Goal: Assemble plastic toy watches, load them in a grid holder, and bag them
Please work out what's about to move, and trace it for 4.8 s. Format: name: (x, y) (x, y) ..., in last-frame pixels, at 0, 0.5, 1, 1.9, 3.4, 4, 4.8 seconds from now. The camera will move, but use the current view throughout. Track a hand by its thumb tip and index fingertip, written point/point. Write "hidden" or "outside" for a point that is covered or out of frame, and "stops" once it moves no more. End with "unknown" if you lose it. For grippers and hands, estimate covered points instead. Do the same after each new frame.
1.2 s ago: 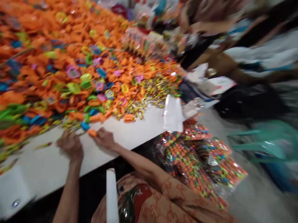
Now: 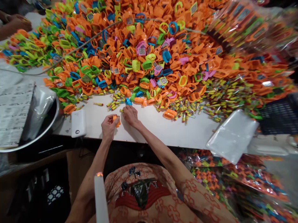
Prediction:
orange toy watch: (116, 120) (126, 122) (141, 116) (141, 130) hidden hidden (114, 114)
blue toy watch: (128, 102) (128, 102) (128, 102) (128, 102) (147, 110) (149, 111) (151, 109)
small yellow screwdriver: (122, 111) (133, 118) (150, 114) (152, 127) (139, 115) stops
small yellow screwdriver: hidden hidden hidden hidden hidden (132, 109) (161, 119)
left hand: (119, 118)/(115, 116) (128, 114)/(128, 114) (148, 113)/(145, 113) (141, 130)/(142, 130) (125, 109)/(126, 106) (122, 111)/(122, 112) (152, 112)/(151, 106)
right hand: (124, 112)/(122, 113) (126, 121)/(127, 122) (140, 116)/(142, 116) (146, 126)/(144, 125) (150, 112)/(149, 104) (133, 113)/(132, 113) (161, 114)/(159, 118)

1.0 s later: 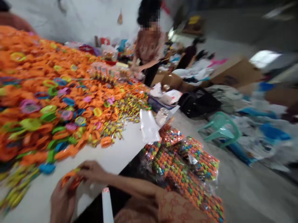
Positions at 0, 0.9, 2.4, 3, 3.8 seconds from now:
orange toy watch: (71, 180) (77, 198) hidden hidden (19, 220)
blue toy watch: (47, 168) (47, 168) (85, 159) (88, 159) (88, 155)
small yellow screwdriver: (76, 171) (70, 195) (42, 199) stops
small yellow screwdriver: hidden hidden hidden (63, 176) (101, 159)
left hand: (78, 169)/(78, 169) (78, 197)/(83, 194) (51, 184)/(52, 177) (46, 192)/(49, 192) (92, 157)/(87, 152)
right hand: (73, 178)/(78, 174) (79, 190)/(80, 187) (88, 160)/(85, 152) (66, 179)/(66, 179) (96, 155)/(101, 158)

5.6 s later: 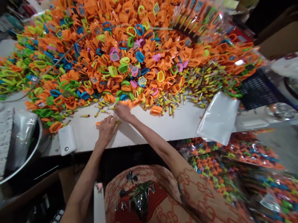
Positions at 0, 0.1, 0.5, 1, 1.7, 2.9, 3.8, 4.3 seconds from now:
orange toy watch: (124, 103) (124, 103) (124, 103) (128, 116) (129, 124) (122, 125) hidden hidden
orange toy watch: (130, 105) (130, 105) (130, 105) (130, 105) (130, 105) (129, 102) (131, 120) (131, 123)
small yellow screwdriver: hidden hidden (136, 115) (134, 114) (133, 120) (129, 121) hidden hidden
small yellow screwdriver: hidden hidden hidden hidden hidden (143, 118) (136, 117) (137, 120)
left hand: (116, 125)/(116, 121) (114, 121)/(113, 119) (122, 107)/(122, 101) (133, 115)/(127, 116) (134, 123)/(133, 121) (131, 103)/(129, 104) (138, 120)/(135, 118) (137, 123)/(134, 119)

